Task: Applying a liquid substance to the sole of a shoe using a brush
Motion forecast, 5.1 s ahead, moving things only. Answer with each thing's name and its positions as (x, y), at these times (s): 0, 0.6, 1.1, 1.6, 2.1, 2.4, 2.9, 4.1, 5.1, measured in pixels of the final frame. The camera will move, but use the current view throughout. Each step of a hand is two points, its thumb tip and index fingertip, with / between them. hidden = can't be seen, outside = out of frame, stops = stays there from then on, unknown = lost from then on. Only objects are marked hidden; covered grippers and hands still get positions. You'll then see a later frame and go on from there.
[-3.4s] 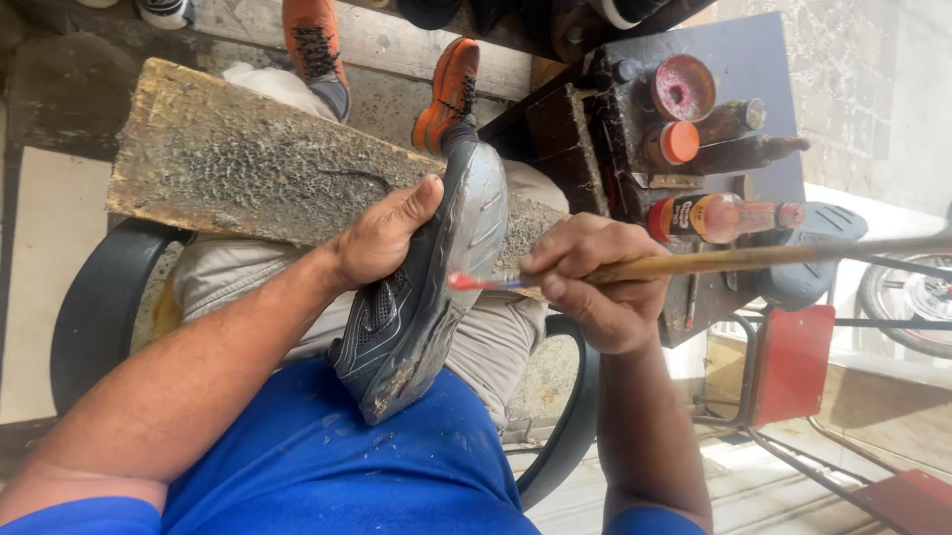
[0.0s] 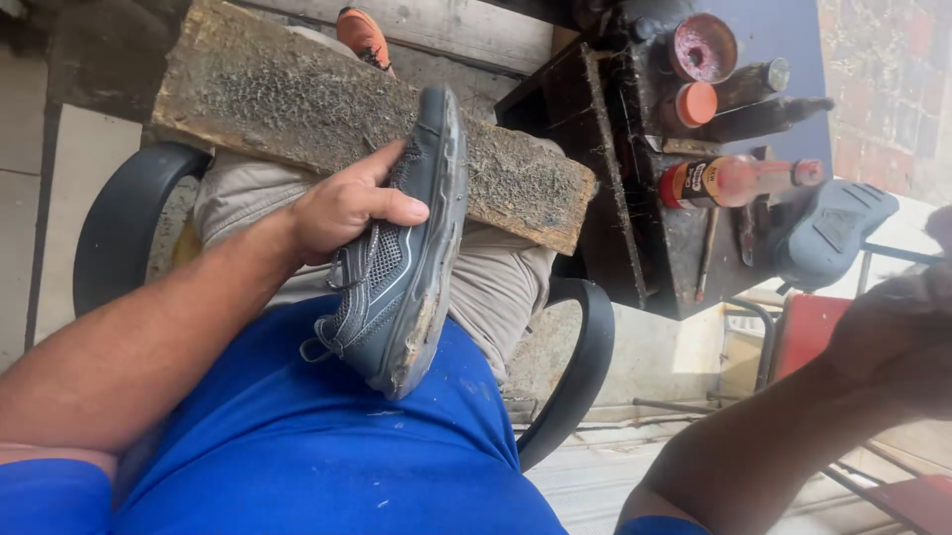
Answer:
gray mesh sneaker: (405, 253) (415, 270) (424, 270) (416, 266) (427, 256) (427, 247) (438, 251) (436, 254) (426, 259)
long wooden brush with red bristles: hidden (678, 285) (674, 284) (639, 303) (632, 338) (627, 347) (625, 342) (653, 317) (674, 290)
left hand: (418, 213)/(442, 167) (458, 252)/(458, 169) (455, 251)/(452, 156) (432, 243)/(458, 185) (444, 237)/(455, 161) (448, 238)/(454, 154) (464, 244)/(452, 150) (454, 243)/(455, 147) (444, 245)/(473, 171)

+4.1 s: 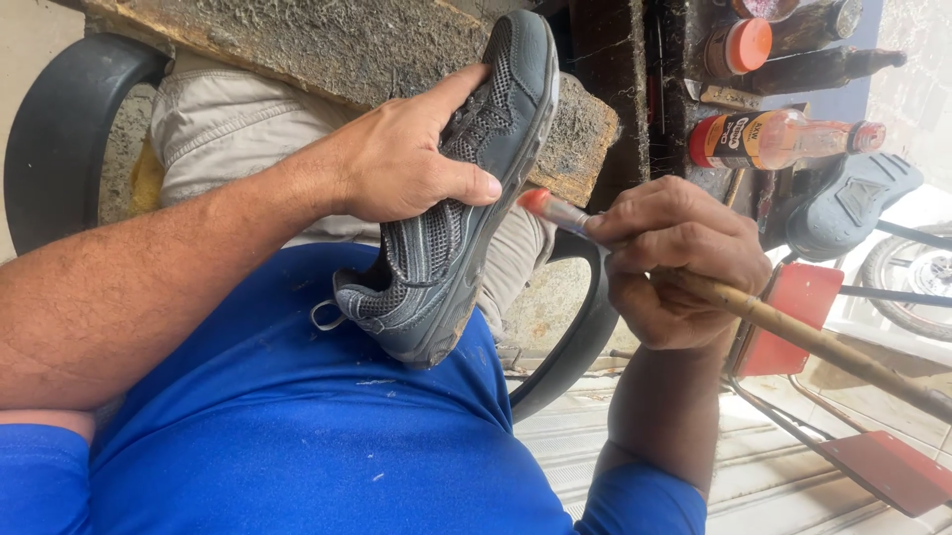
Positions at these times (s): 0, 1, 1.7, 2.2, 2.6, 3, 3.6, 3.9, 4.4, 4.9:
gray mesh sneaker: (461, 201) (452, 206) (457, 199) (452, 206) (459, 198) (457, 198) (466, 217) (457, 220) (453, 222) (459, 217)
long wooden brush with red bristles: (729, 299) (755, 268) (746, 288) (596, 353) (756, 345) (765, 321) (848, 167) (823, 164) (801, 217) (760, 256)
left hand: (488, 190)/(492, 70) (477, 192)/(513, 102) (451, 192)/(501, 125) (446, 185)/(495, 129) (450, 193)/(500, 135) (457, 193)/(508, 132) (469, 217)/(527, 132) (490, 223)/(533, 124) (500, 218)/(526, 110) (489, 202)/(513, 101)
right hand: (622, 255)/(620, 274) (623, 243)/(637, 245) (626, 236)/(645, 234) (530, 266)/(540, 288) (596, 254)/(618, 278) (597, 248)/(626, 273) (700, 120)/(729, 122) (692, 139)/(728, 137) (647, 182)/(681, 187) (608, 218)/(635, 228)

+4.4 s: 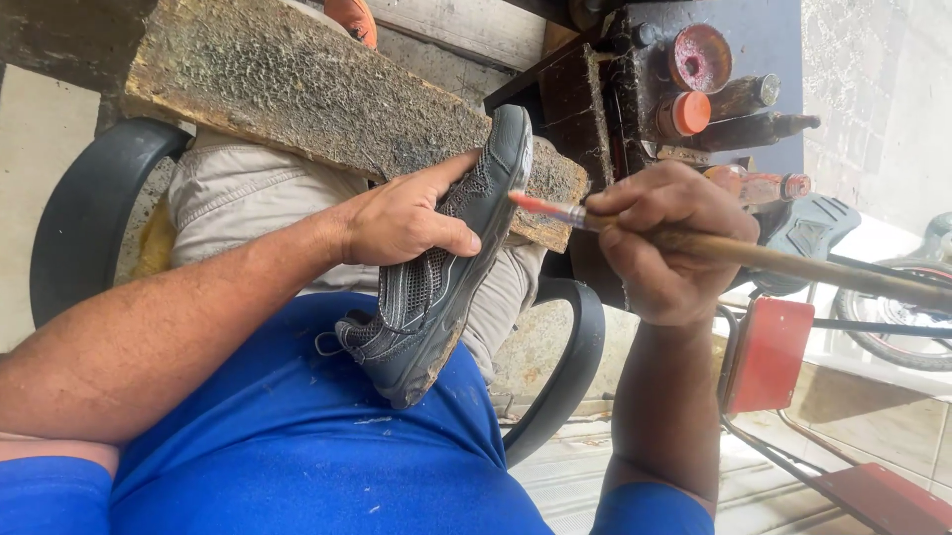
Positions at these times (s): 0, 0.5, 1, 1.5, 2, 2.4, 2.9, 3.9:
gray mesh sneaker: (443, 265) (448, 260) (445, 253) (448, 253) (430, 244) (426, 236) (426, 238) (441, 258)
long wooden brush with red bristles: (729, 251) (701, 283) (657, 297) (639, 329) (645, 312) (624, 328) (639, 320) (720, 255)
left hand: (485, 260)/(504, 168) (474, 246)/(493, 161) (465, 234)/(485, 189) (470, 239)/(479, 180) (435, 227)/(475, 177) (426, 224)/(466, 170) (424, 228)/(462, 171) (444, 243)/(493, 198)
right hand: (606, 225)/(633, 229) (577, 257)/(599, 264) (553, 293)/(564, 291) (543, 335)/(542, 336) (547, 311)/(555, 310) (525, 322)/(534, 318) (532, 308)/(548, 307) (584, 213)/(613, 216)

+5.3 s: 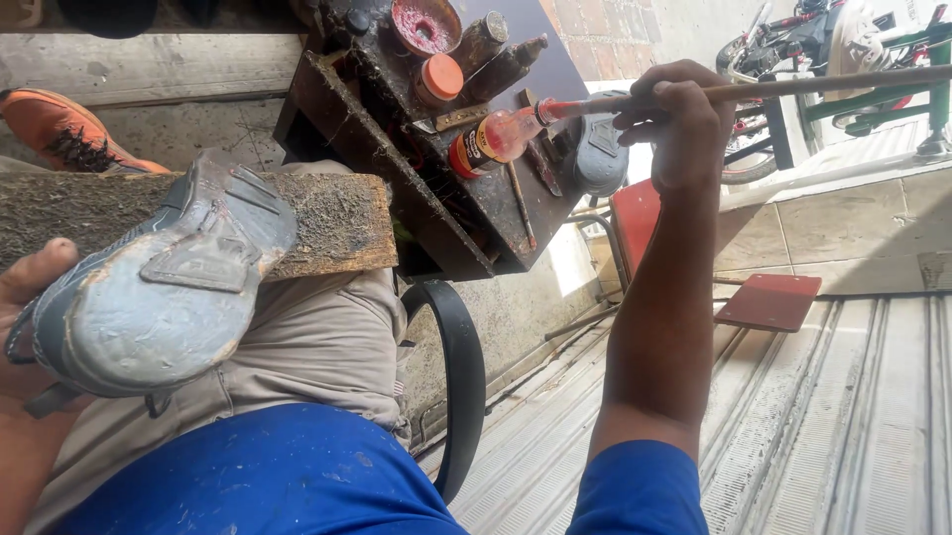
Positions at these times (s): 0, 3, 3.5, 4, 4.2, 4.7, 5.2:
gray mesh sneaker: (167, 282) hidden hidden (71, 153) (14, 177) (50, 172) (74, 181)
long wooden brush with red bristles: (744, 91) (629, 141) (636, 147) (657, 202) (511, 239) (449, 235) (452, 245)
right hand: (662, 93)/(636, 96) (699, 145)/(652, 121) (655, 141)/(630, 136) (641, 189)/(630, 201) (450, 240)/(469, 207) (378, 247)/(402, 213) (373, 256)/(397, 234)

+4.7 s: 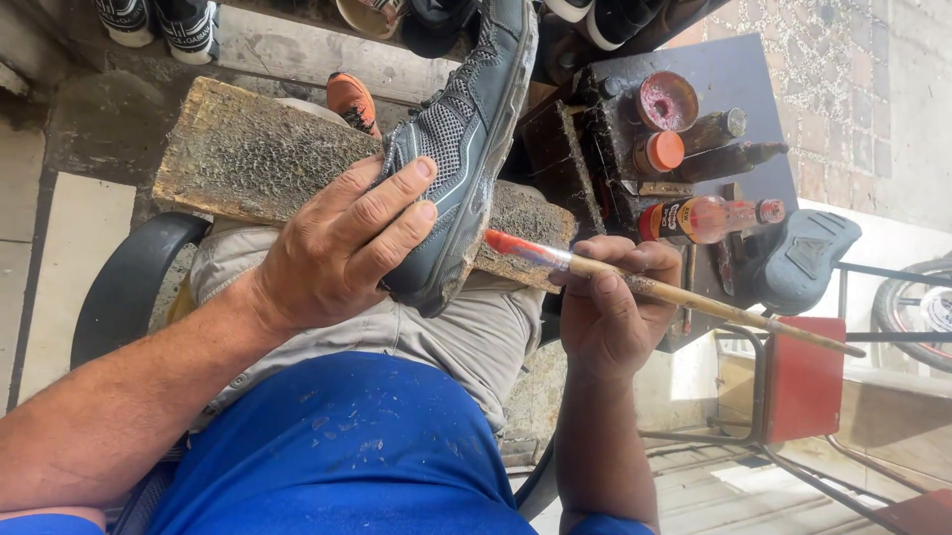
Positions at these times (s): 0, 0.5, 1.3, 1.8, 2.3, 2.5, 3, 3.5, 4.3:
gray mesh sneaker: (458, 156) (465, 165) (460, 166) (439, 163) (455, 175) (472, 188) (471, 191) (479, 188) (478, 211)
long wooden brush with red bristles: (669, 293) (671, 302) (691, 344) (680, 383) (689, 352) (706, 314) (695, 327) (706, 291) (706, 314)
left hand: (392, 231)/(428, 212) (399, 232)/(433, 214) (414, 212)/(446, 209) (414, 204)/(444, 192) (402, 215)/(447, 202) (405, 235)/(450, 225) (412, 253)/(432, 222) (406, 259)/(439, 242) (422, 266)/(448, 261)
right hand: (602, 279)/(633, 260) (598, 285)/(624, 275) (590, 315)/(624, 317) (569, 334)/(600, 342) (587, 322)/(615, 328) (603, 291)/(636, 290) (594, 308)/(622, 304) (614, 273)/(636, 266) (597, 266)/(622, 274)

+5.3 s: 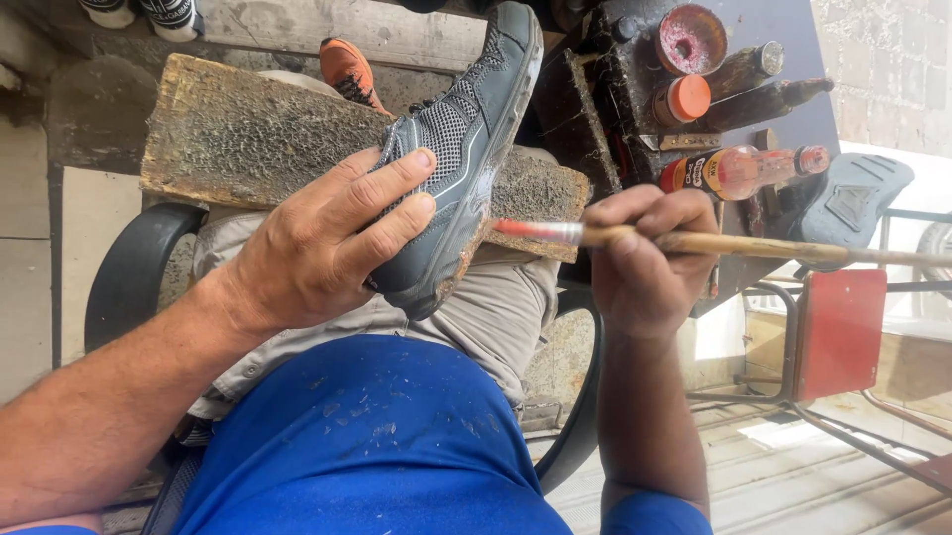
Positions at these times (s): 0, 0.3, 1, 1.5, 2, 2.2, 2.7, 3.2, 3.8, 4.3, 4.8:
gray mesh sneaker: (458, 163) (455, 151) (428, 141) (466, 149) (511, 159) (509, 153) (499, 171) (499, 158) (488, 139) (477, 132) (478, 114)
long wooden brush with red bristles: (721, 245) (712, 268) (711, 297) (675, 327) (627, 338) (612, 356) (855, 354) (849, 407) (859, 268) (835, 292) (815, 286)
left hand: (369, 221)/(425, 207) (392, 206)/(434, 198) (378, 199)/(424, 148) (444, 220)/(442, 130) (474, 212)/(463, 128) (474, 209)/(456, 120) (449, 222)/(463, 126) (451, 207)/(439, 128) (432, 200)/(483, 120) (431, 195)/(473, 127) (418, 174)/(470, 168)
right hand: (613, 249)/(638, 240) (608, 264)/(639, 252) (599, 278)/(637, 279) (623, 277)/(656, 276) (597, 295)/(639, 320) (586, 312)/(619, 344) (696, 276)/(746, 279) (675, 316)/(722, 329) (728, 235)/(767, 221) (693, 257)/(738, 254) (677, 249)/(723, 239)

